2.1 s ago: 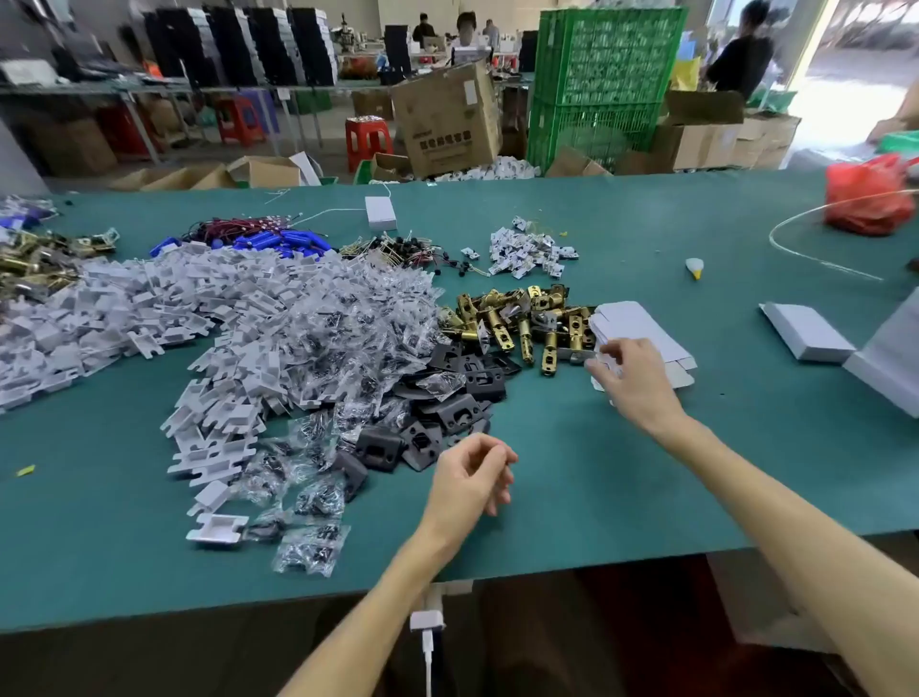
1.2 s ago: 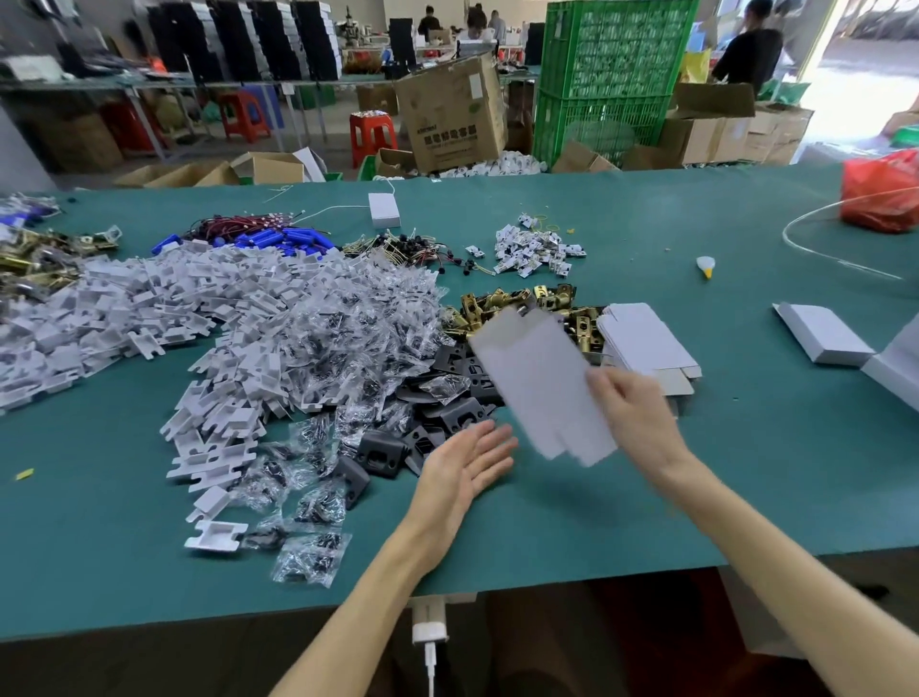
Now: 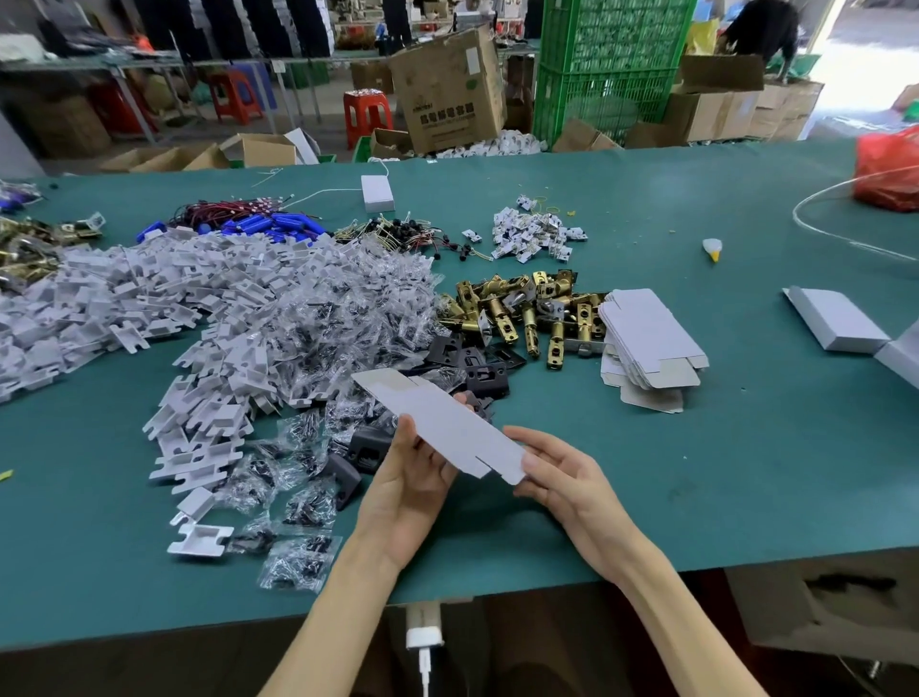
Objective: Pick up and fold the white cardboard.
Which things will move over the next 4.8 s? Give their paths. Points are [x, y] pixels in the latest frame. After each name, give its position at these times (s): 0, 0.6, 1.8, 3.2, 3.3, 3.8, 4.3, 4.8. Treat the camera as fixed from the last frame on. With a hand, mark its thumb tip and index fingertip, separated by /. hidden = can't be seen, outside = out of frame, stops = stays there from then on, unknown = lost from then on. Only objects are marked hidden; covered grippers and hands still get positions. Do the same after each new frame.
white cardboard box: [442, 423] [447, 435] [487, 443] [489, 492] [497, 490] stops
left hand: [425, 415]/[461, 396] [422, 408]/[463, 404] [482, 452]/[501, 430] [501, 449]/[484, 440] [480, 435]/[486, 442] [472, 442]/[478, 446] [481, 450]/[478, 444] [477, 448]/[478, 442]
right hand: [517, 460]/[502, 433] [483, 514]/[475, 444] [532, 473]/[503, 450] [502, 469]/[491, 446] [513, 467]/[502, 436] [511, 470]/[513, 437] [521, 463]/[520, 448] [521, 461]/[528, 439]

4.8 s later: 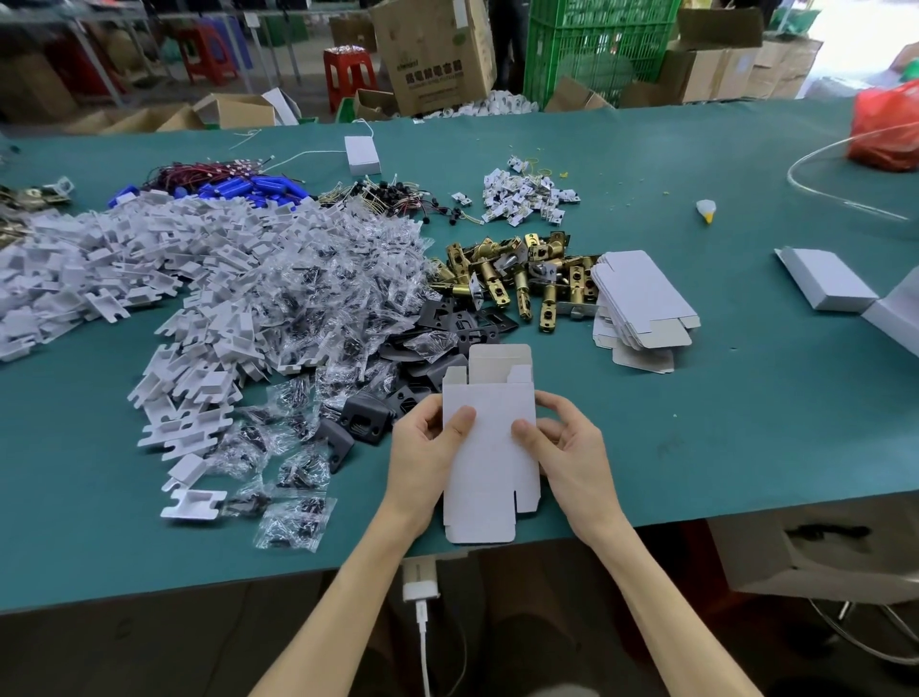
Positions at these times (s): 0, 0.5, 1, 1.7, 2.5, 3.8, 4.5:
white cardboard box: [488, 446] [489, 436] [485, 453] [491, 490] [516, 514] [501, 519] [521, 531]
left hand: [470, 409]/[471, 404] [462, 401]/[460, 381] [476, 407]/[466, 367] [476, 411]/[477, 411] [480, 403]/[493, 418] [474, 420]/[478, 418] [492, 425]/[493, 431]
right hand: [514, 421]/[521, 400] [507, 423]/[511, 413] [509, 414]/[526, 372] [520, 420]/[512, 407] [520, 408]/[516, 422] [498, 431]/[500, 408] [494, 442]/[508, 416]

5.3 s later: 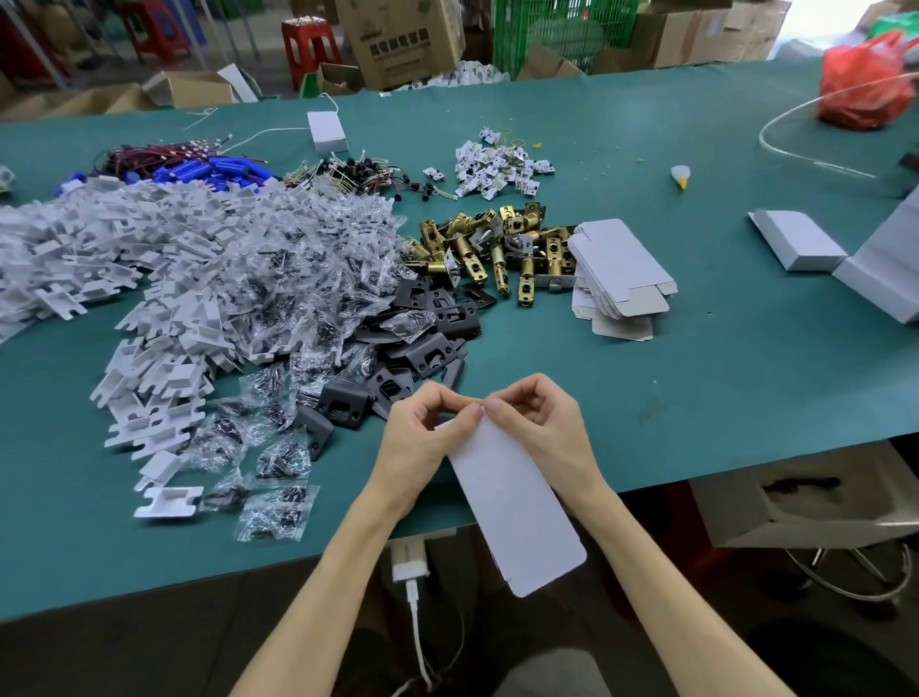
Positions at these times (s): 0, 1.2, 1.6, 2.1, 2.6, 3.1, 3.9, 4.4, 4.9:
white cardboard box: [514, 503] [517, 501] [515, 503] [515, 503] [515, 486] [513, 488] [488, 471] [499, 463] [500, 443]
left hand: [478, 408]/[474, 415] [476, 399]/[474, 415] [474, 403]/[466, 418] [477, 404]/[474, 415] [482, 412]/[491, 390] [475, 405]/[490, 391] [458, 392]/[462, 385] [463, 395]/[470, 377] [436, 385]/[454, 346]
right hand: [487, 405]/[501, 404] [485, 407]/[503, 411] [484, 404]/[497, 410] [489, 400]/[503, 411] [506, 385]/[508, 388] [505, 388]/[507, 392] [484, 407]/[484, 387] [494, 398]/[493, 377] [505, 382]/[499, 367]

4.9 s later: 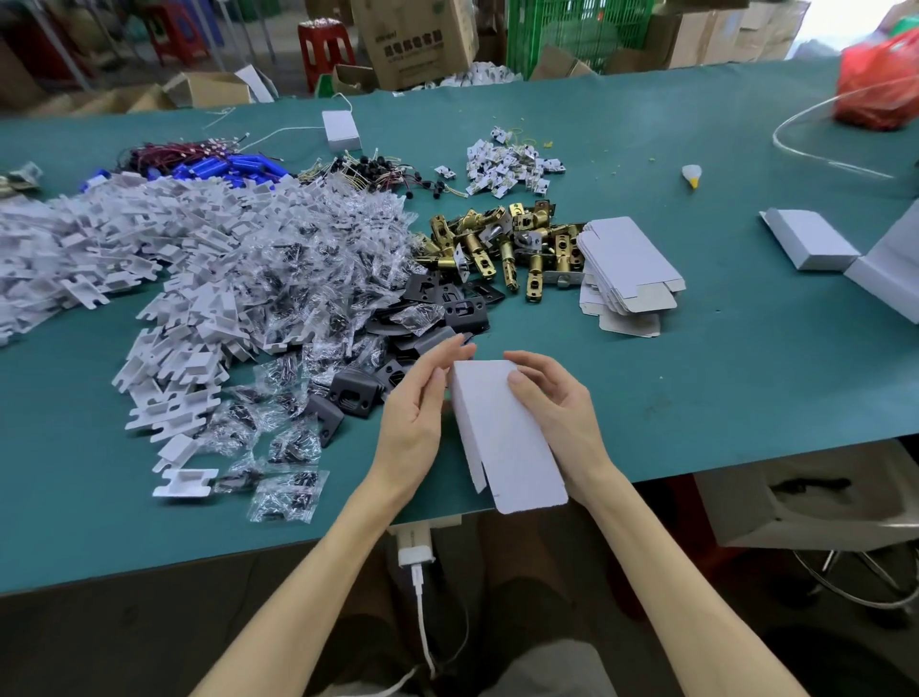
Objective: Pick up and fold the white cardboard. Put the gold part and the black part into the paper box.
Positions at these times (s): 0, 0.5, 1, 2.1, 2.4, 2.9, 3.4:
white cardboard box: [505, 434] [451, 350] [471, 353] stops
gold door latch: [508, 264] [508, 264] [508, 264] [518, 248] [522, 253] [514, 237] [459, 291]
left hand: [443, 376]/[461, 338] [473, 388]/[460, 358] [470, 395]/[461, 360] [470, 394]/[461, 366] stops
right hand: [511, 374]/[506, 359] [512, 390]/[494, 378] [515, 307]/[506, 280] [538, 260]/[533, 251] [528, 276]/[536, 252] [514, 217]/[538, 230] [459, 239]/[487, 262]

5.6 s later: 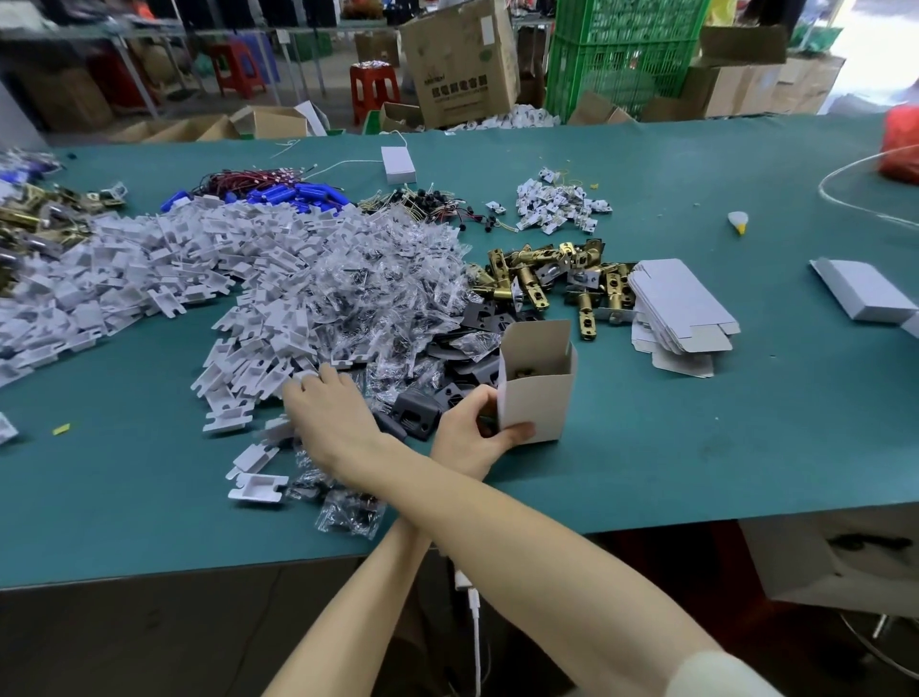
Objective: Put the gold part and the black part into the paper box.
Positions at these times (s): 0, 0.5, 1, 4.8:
black strike plate: [391, 427] [391, 427] [391, 427] [519, 326]
white plastic insert: [284, 391] [339, 371] [495, 344] hidden
right hand: [319, 412]/[299, 402] [349, 369]/[348, 368] [504, 352]/[500, 322] [541, 325]/[521, 309]

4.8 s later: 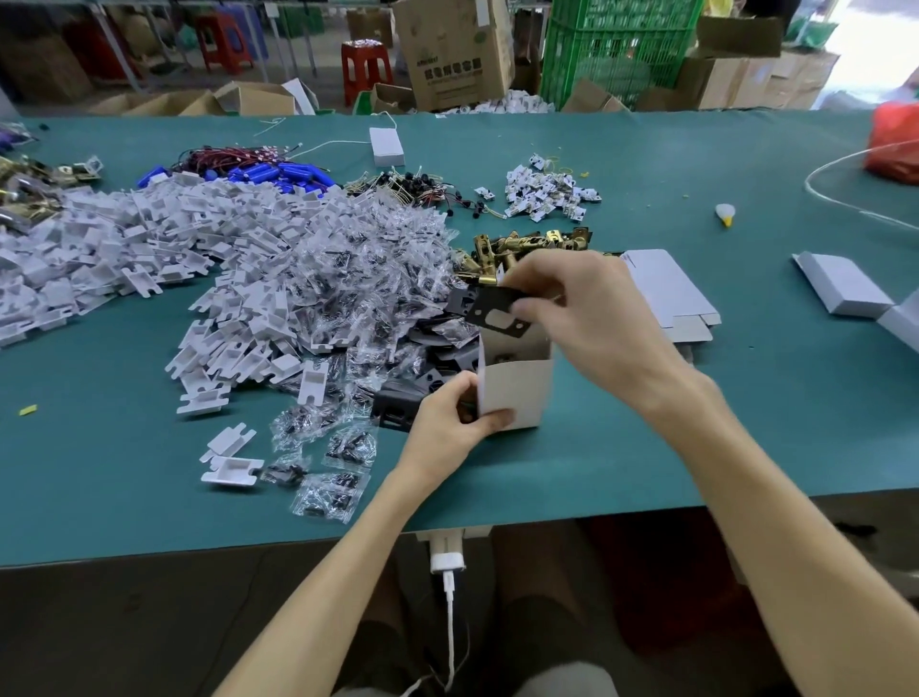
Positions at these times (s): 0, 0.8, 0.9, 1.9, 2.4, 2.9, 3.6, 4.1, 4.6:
small clear bag of screws: [350, 446] [350, 446] [350, 446] [350, 446] [396, 394] [452, 330] [521, 342] hidden hidden
right hand: [520, 311]/[500, 294] [552, 360]/[507, 368] [558, 361]/[509, 373] [372, 429]/[350, 415] [361, 429]/[346, 415] [472, 323]/[455, 308] [531, 317]/[526, 316] [510, 324]/[500, 324] [543, 369]/[535, 368]

